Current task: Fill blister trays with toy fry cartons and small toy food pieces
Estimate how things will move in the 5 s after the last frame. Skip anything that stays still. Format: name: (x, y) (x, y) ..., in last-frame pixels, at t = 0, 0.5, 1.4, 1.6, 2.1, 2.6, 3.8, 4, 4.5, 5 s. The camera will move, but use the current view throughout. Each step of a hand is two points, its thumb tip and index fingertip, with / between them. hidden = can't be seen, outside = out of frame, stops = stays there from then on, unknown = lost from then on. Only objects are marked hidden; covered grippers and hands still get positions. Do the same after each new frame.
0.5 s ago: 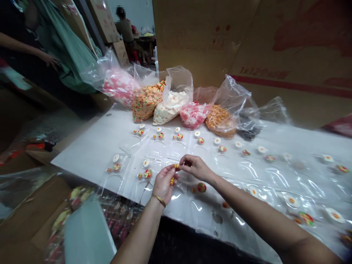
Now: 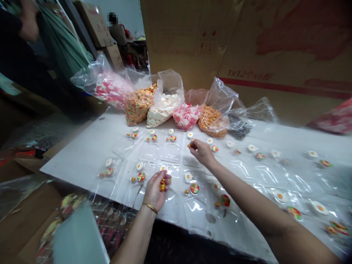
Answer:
handful of small toy burgers: (163, 186) (164, 184) (184, 187) (187, 187) (201, 190) (208, 195) (229, 201) (233, 202) (235, 198) hidden
small toy burger: hidden hidden hidden hidden (218, 171) hidden (235, 156) stops
small toy burger: hidden hidden hidden hidden hidden hidden (262, 156) (263, 157) (271, 160) (281, 164)
left hand: (167, 172)/(166, 172) (162, 171)/(167, 169) (187, 178)/(185, 175) (189, 177)/(187, 175) (205, 179)/(202, 178) (210, 187)/(209, 182) (234, 196)/(227, 191) (238, 195)/(229, 194) (230, 189)/(236, 192) (249, 189)/(249, 183)
right hand: (190, 150)/(188, 149) (193, 145)/(187, 144) (210, 149)/(209, 150) (210, 150)/(209, 154) (220, 170)/(216, 169) unknown

